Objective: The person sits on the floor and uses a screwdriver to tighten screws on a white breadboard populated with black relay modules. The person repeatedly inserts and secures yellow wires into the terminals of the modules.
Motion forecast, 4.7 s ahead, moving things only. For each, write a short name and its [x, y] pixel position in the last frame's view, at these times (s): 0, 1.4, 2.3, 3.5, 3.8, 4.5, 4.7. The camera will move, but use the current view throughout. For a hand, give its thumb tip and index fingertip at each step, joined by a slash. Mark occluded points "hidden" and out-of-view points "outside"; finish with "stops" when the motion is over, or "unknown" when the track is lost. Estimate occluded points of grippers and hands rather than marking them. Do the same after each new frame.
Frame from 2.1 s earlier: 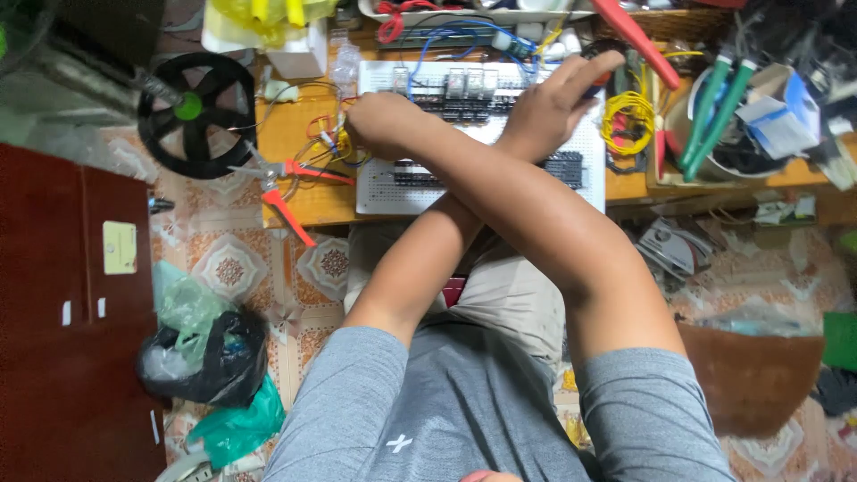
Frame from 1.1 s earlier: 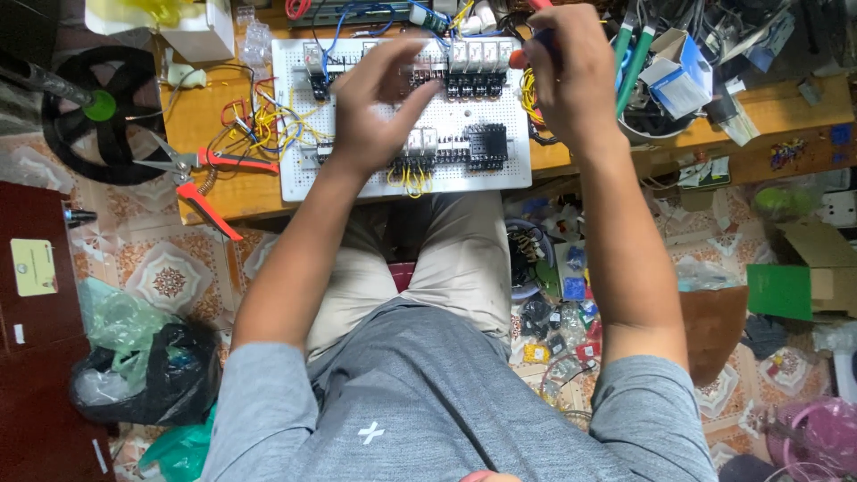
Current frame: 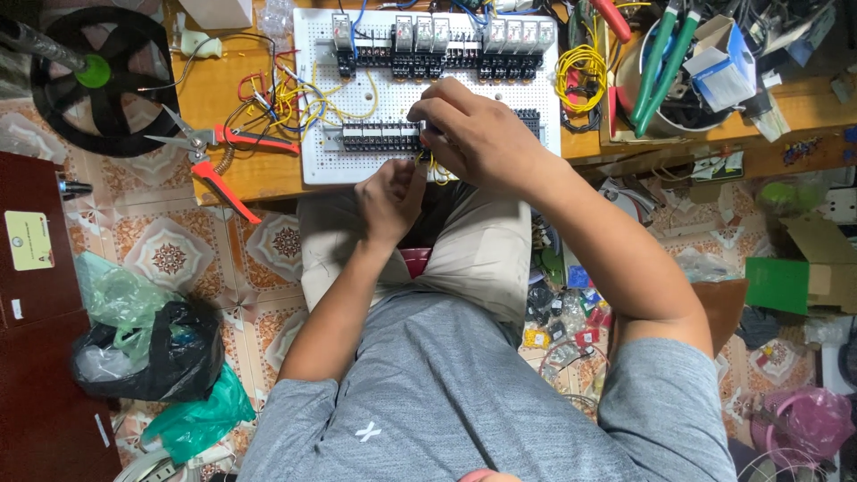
right hand: [425, 134]/[417, 114] [421, 139]/[434, 129] [410, 126]/[413, 115] [416, 129]/[414, 115] [428, 144]/[430, 119] [411, 132]/[424, 121] [420, 133]/[422, 118]

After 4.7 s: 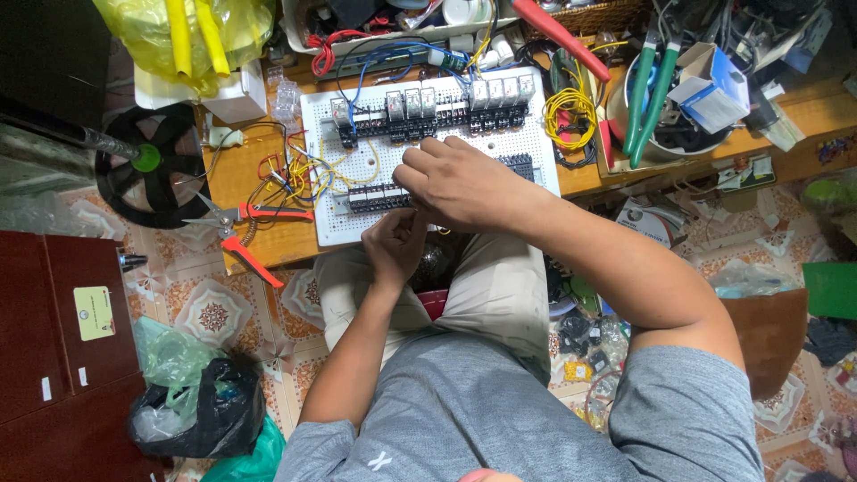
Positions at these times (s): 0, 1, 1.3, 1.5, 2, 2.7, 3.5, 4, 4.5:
blue screwdriver with orange cap: hidden hidden hidden hidden [409, 201] hidden hidden [426, 196] [436, 192]
left hand: [420, 210]/[420, 221] [415, 214]/[416, 230] [419, 214]/[420, 222] [417, 215]/[420, 220] [418, 213]/[420, 222] [417, 213]/[421, 224] [416, 217]/[424, 224] [424, 230]/[424, 234] [430, 229]/[429, 228]
right hand: [413, 194]/[415, 180] [405, 187]/[433, 174] [405, 175]/[427, 171] [396, 194]/[423, 171] [415, 206]/[412, 181] [415, 201]/[420, 186] [408, 198]/[420, 184] [413, 198]/[415, 179] [428, 194]/[429, 181]

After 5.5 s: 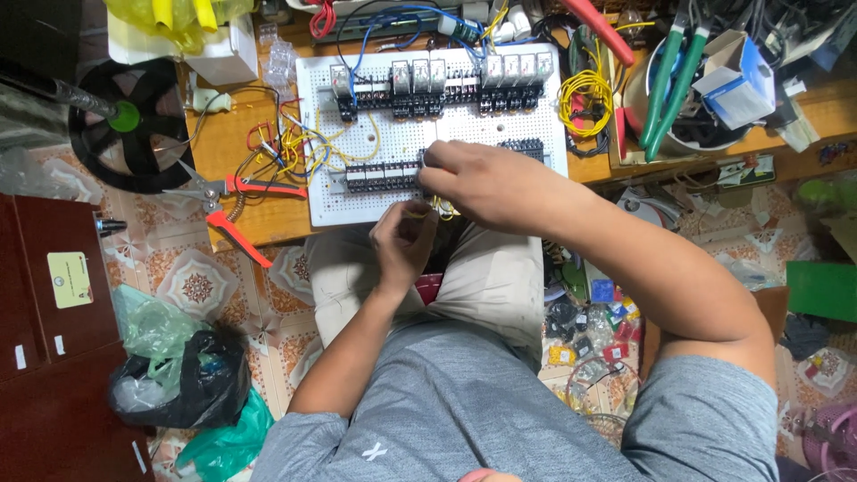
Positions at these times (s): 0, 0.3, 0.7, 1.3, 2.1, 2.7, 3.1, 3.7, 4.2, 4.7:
right hand: [446, 186]/[431, 181] [443, 176]/[446, 175] [440, 172]/[438, 158] [431, 176]/[436, 164] [422, 184]/[455, 167] [435, 181]/[449, 160] [429, 183]/[461, 170] [420, 171]/[442, 154] [425, 183]/[429, 159] [434, 180]/[425, 159]

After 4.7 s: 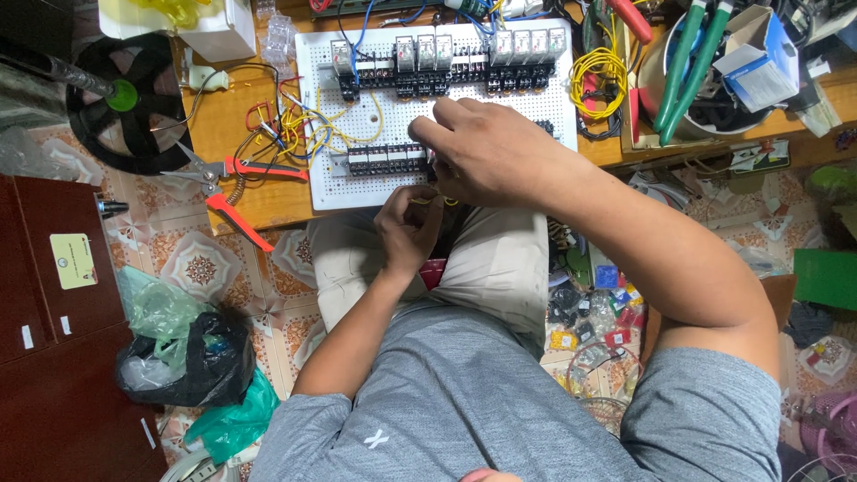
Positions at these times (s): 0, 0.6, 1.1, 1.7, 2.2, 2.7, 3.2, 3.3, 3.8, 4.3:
blue screwdriver with orange cap: hidden hidden hidden [434, 151] [442, 151] [449, 152] [446, 152] [450, 150] [468, 153] hidden
short yellow jumper wire: [422, 201] [422, 200] [421, 200] [410, 198] [364, 202] [293, 133] hidden hidden hidden hidden
left hand: [433, 198]/[432, 193] [433, 197]/[432, 193] [433, 197]/[431, 192] [425, 194]/[425, 192] [379, 194]/[381, 192] [292, 133]/[284, 140] [301, 139]/[282, 133] [347, 164]/[338, 158] [451, 184]/[443, 192] [445, 185]/[441, 193]
right hand: [437, 161]/[428, 139] [435, 162]/[427, 137] [431, 156]/[434, 142] [419, 168]/[433, 142] [425, 163]/[429, 136] [434, 164]/[438, 138] [427, 160]/[440, 140] [427, 155]/[448, 141] [444, 155]/[471, 142] [430, 155]/[450, 145]

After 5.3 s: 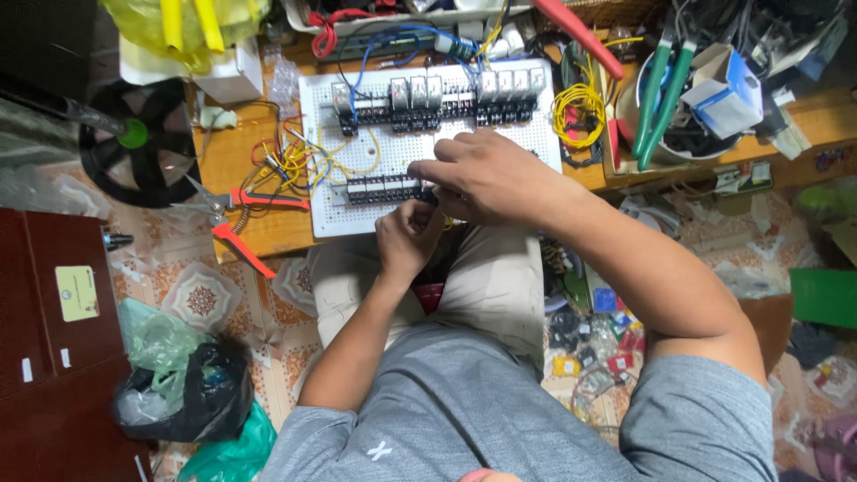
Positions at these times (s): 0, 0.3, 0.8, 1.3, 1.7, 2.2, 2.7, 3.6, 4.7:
right hand: [435, 191]/[416, 169] [423, 184]/[444, 174] [433, 197]/[411, 176] [429, 189]/[405, 158] [424, 192]/[429, 178] [422, 189]/[411, 173] [421, 193]/[431, 178] [438, 194]/[432, 179] [440, 187]/[418, 169]

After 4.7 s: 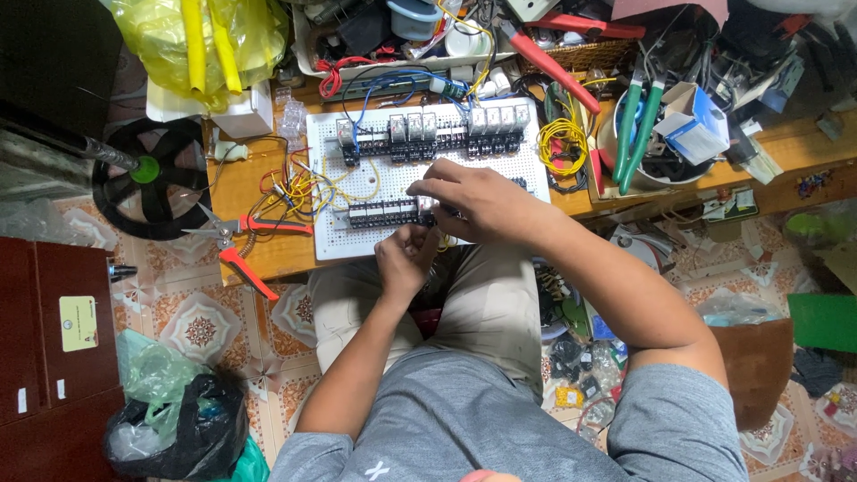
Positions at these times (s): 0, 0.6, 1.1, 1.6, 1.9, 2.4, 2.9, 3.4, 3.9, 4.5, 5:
left hand: [437, 231]/[431, 234] [435, 232]/[433, 239] [435, 231]/[433, 238] [434, 231]/[433, 238] [435, 229]/[432, 240] [436, 230]/[433, 240] [433, 231]/[432, 239] [436, 228]/[431, 240] [435, 240]/[433, 245] [435, 245]/[426, 246] [442, 250]/[434, 240]
right hand: [435, 208]/[415, 193] [429, 213]/[432, 204] [431, 211]/[437, 195] [430, 211]/[435, 193] [429, 213]/[430, 199] [428, 214]/[432, 198] [431, 211]/[425, 202] [429, 216]/[421, 197] [441, 211]/[428, 194] [453, 209]/[439, 191] [435, 219]/[436, 193]

